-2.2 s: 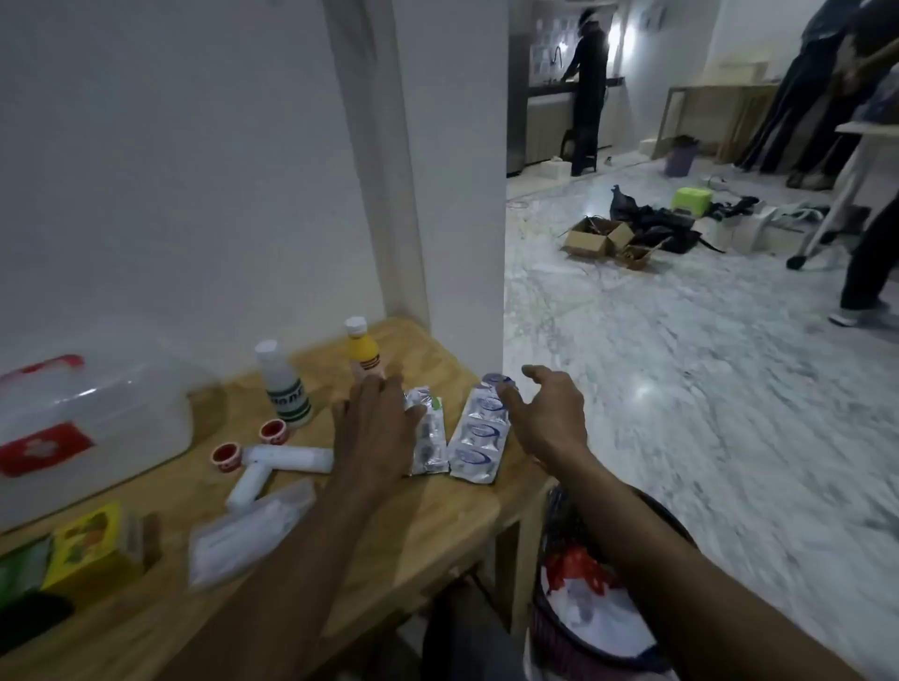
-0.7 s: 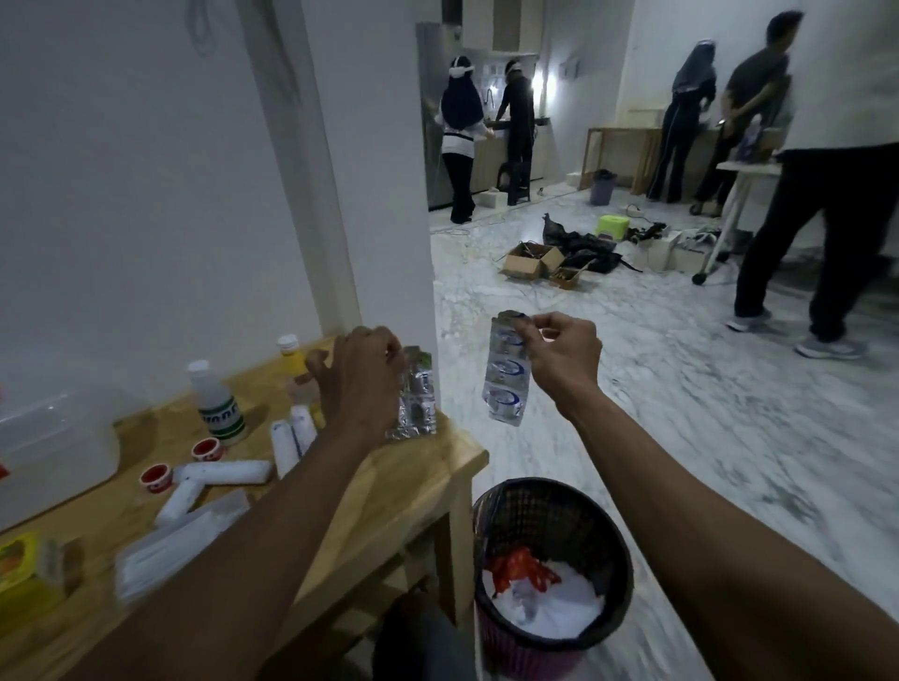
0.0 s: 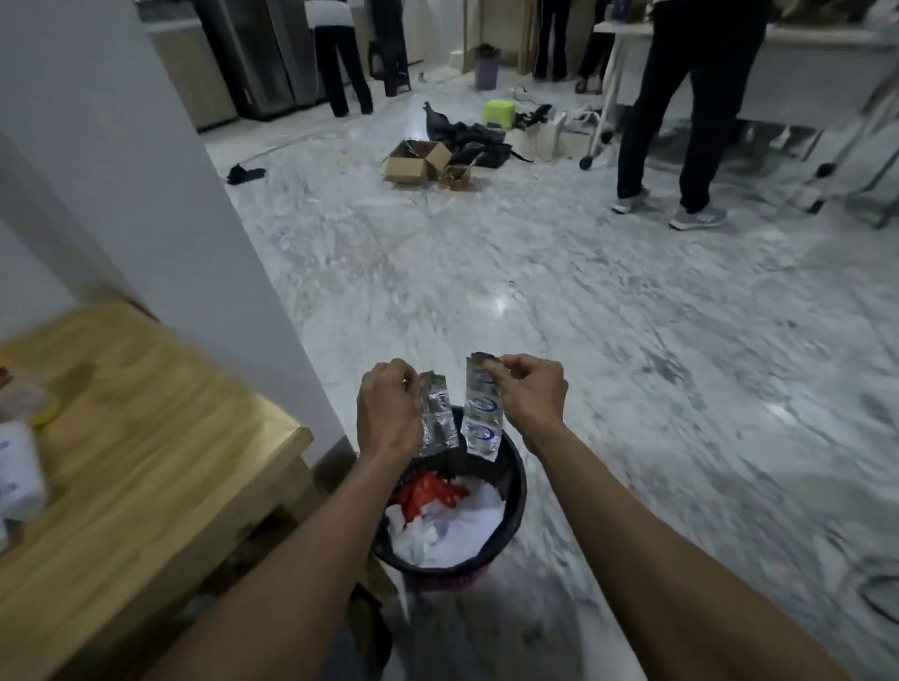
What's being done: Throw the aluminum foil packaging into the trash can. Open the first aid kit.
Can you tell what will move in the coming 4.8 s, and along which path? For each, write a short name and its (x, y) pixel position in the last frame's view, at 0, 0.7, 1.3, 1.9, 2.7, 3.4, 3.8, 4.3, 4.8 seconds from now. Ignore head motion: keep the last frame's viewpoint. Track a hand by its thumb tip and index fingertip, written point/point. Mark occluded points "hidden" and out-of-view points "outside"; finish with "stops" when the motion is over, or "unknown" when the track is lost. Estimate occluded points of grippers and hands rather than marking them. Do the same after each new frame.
silver foil blister pack: (437, 414) (448, 532) (448, 532) (448, 532) hidden hidden hidden hidden hidden
foil blister pack with blue ovals: (482, 407) (472, 522) (472, 522) hidden hidden hidden hidden hidden hidden
left hand: (417, 377)/(414, 382) (426, 428)/(418, 416) (421, 395)/(397, 375) (203, 371)/(173, 323) unknown
right hand: (483, 361)/(491, 366) (456, 419)/(471, 412) (465, 380)/(480, 374) (313, 315)/(329, 306) outside outside outside outside outside

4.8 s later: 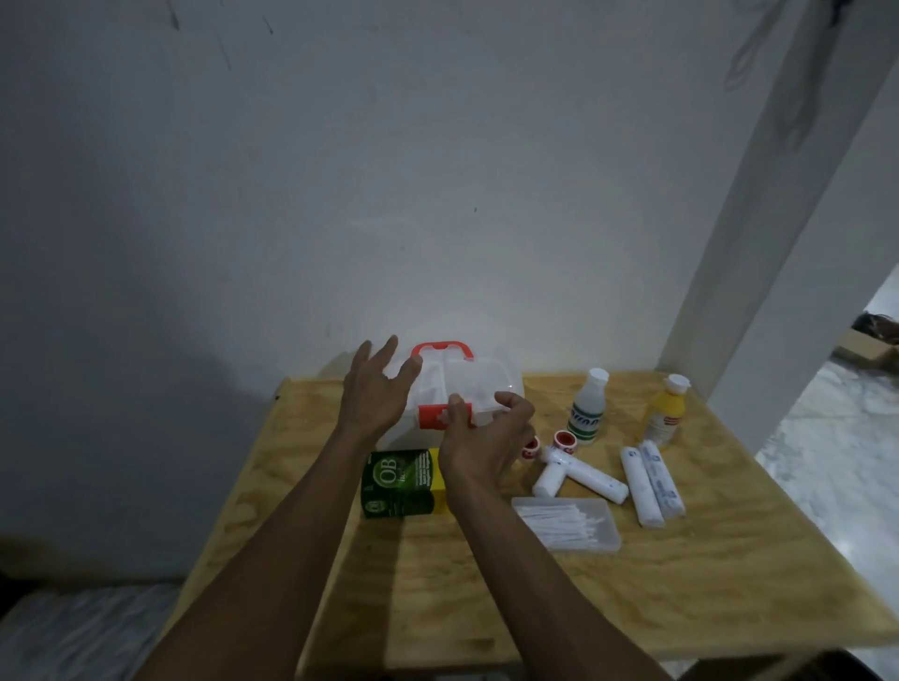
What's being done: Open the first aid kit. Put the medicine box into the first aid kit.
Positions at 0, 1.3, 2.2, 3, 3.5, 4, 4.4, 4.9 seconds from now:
translucent first aid kit with red latch: (447, 395) (439, 386) (441, 362) stops
green and yellow medicine box: (409, 482) (409, 482) (409, 482) (409, 482) (409, 482) (408, 485) (450, 480) (509, 358)
left hand: (415, 354)/(391, 334) (381, 327)/(355, 324) (417, 380)/(400, 367) stops
right hand: (459, 396)/(500, 393) (450, 326)/(458, 320) (447, 232)/(456, 215) (477, 258)/(484, 235) (451, 478)/(459, 448) (420, 505)/(423, 456) (469, 497)/(464, 446) (516, 360)/(516, 326)

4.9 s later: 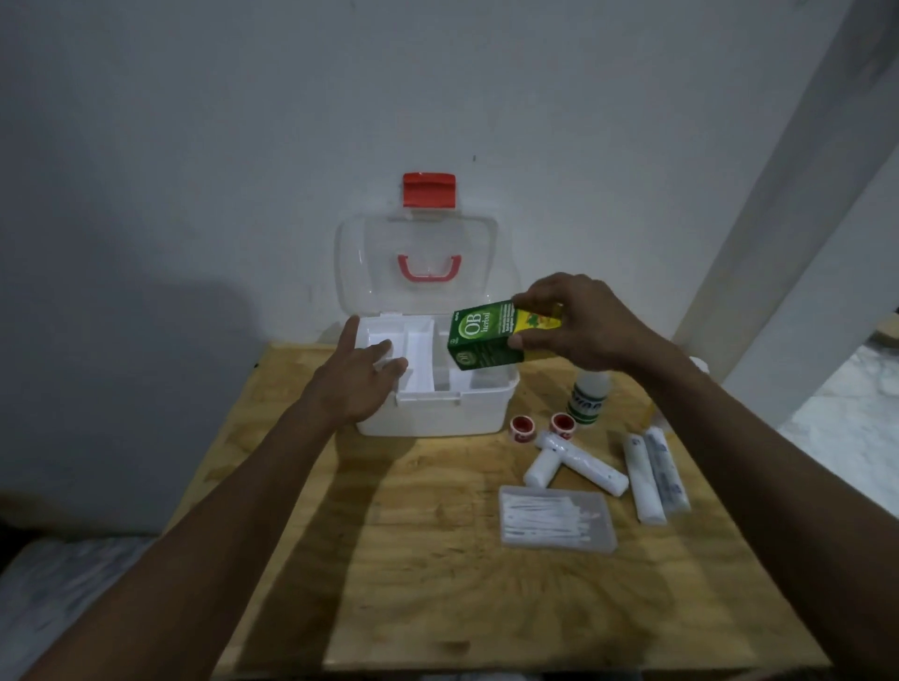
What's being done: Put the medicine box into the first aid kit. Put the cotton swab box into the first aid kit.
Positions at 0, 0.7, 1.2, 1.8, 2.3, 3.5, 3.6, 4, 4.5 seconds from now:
green and yellow medicine box: (506, 333) (459, 366) (456, 375) (452, 380) stops
right hand: (511, 336)/(514, 298) (449, 367)/(448, 334) (461, 387)/(446, 352) (436, 357)/(432, 343) (433, 362)/(433, 341) (449, 318)/(451, 305) (474, 318)/(474, 302) (565, 526)/(575, 474) (558, 553)/(565, 492)

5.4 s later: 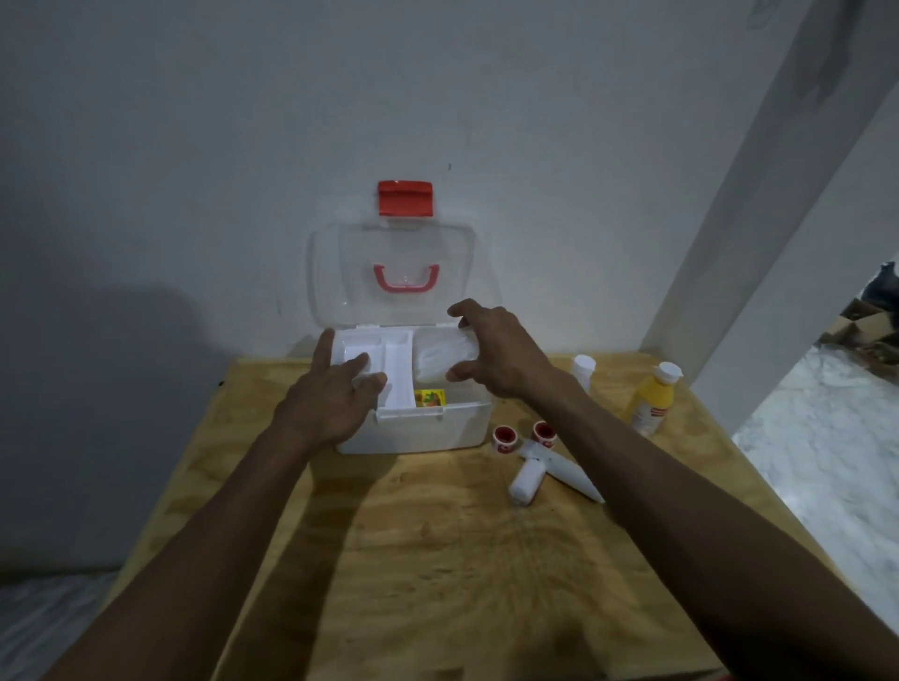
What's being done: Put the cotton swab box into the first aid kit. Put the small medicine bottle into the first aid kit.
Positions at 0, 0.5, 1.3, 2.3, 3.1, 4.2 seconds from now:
left hand: (379, 368)/(370, 354) (380, 368)/(365, 351) (380, 367)/(365, 351) (380, 369)/(366, 351) (382, 369)/(369, 355) (512, 456)/(508, 440)
right hand: (449, 376)/(452, 310) (430, 390)/(434, 324) (435, 367)/(422, 345) (412, 337)/(420, 324) (426, 321)/(427, 306) (552, 437)/(551, 443)

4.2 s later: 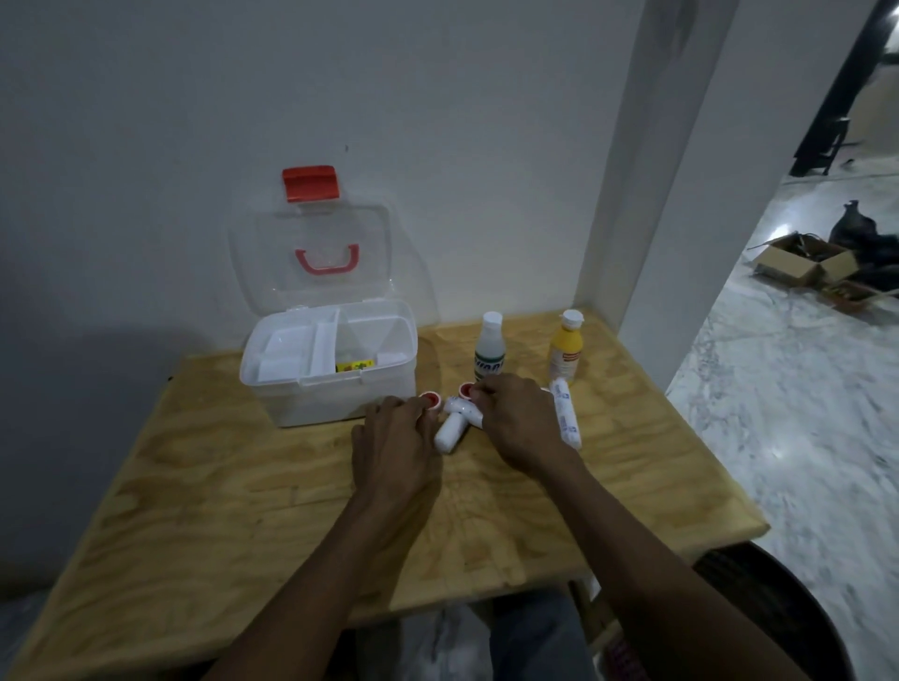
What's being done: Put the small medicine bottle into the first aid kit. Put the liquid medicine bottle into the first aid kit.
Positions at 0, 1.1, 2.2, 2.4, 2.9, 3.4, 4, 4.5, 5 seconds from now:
small red and white container: (430, 402) (390, 411) (275, 331) (277, 336) stops
small red and white container: (469, 392) (465, 375) (290, 321) (293, 325) stops
left hand: (431, 409)/(432, 397) (391, 422)/(391, 414) (277, 334)/(271, 329) (279, 335)/(271, 330) (275, 337)/(272, 329) (264, 324)/(256, 314) (476, 353)/(467, 323) (503, 328)/(493, 309) (502, 317)/(496, 301)
right hand: (470, 390)/(474, 396) (461, 380)/(466, 377) (280, 329)/(287, 321) (281, 329)/(288, 321) (285, 330)/(290, 322) (331, 310)/(337, 301) (579, 339)/(580, 322) (565, 323)/(573, 308) (558, 308)/(563, 297)

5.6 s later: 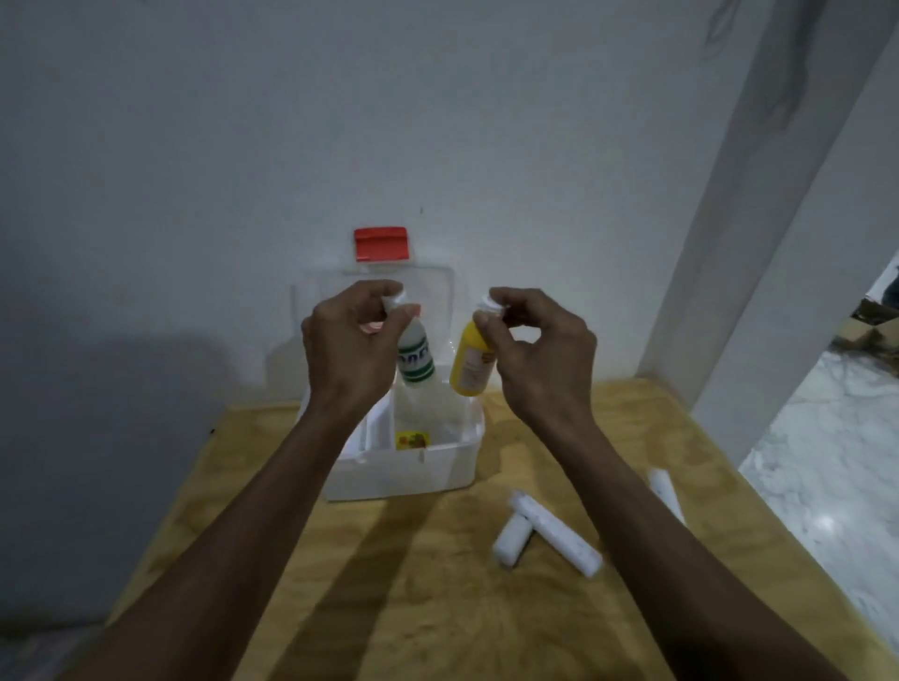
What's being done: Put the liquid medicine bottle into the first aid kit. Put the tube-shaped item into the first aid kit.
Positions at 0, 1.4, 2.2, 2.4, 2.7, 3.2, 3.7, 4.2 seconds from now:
white bottle with green label: (410, 341) (433, 391) (431, 400) (434, 392) stops
yellow bottle with white cap: (476, 350) (453, 410) stops
short white tube-shaped roll: (513, 538) (513, 538) (513, 538) (513, 538) (513, 538) (511, 531) (492, 517) (323, 430)
long white tube-shaped roll: (556, 532) (556, 532) (556, 532) (556, 532) (556, 532) (545, 522) (547, 514) (405, 409)
left hand: (411, 301)/(400, 283) (444, 360)/(441, 345) (430, 378)/(440, 358) (431, 374)/(439, 348) (458, 414)/(450, 387) (531, 549)/(524, 524) (508, 535)/(497, 508) (317, 444)/(309, 424)
right hand: (486, 312)/(493, 296) (451, 393)/(453, 376) (452, 401)/(454, 381) (463, 394)/(467, 369) (532, 457)/(536, 435) (554, 533)/(556, 525) (556, 523)/(557, 507) (397, 412)/(411, 395)

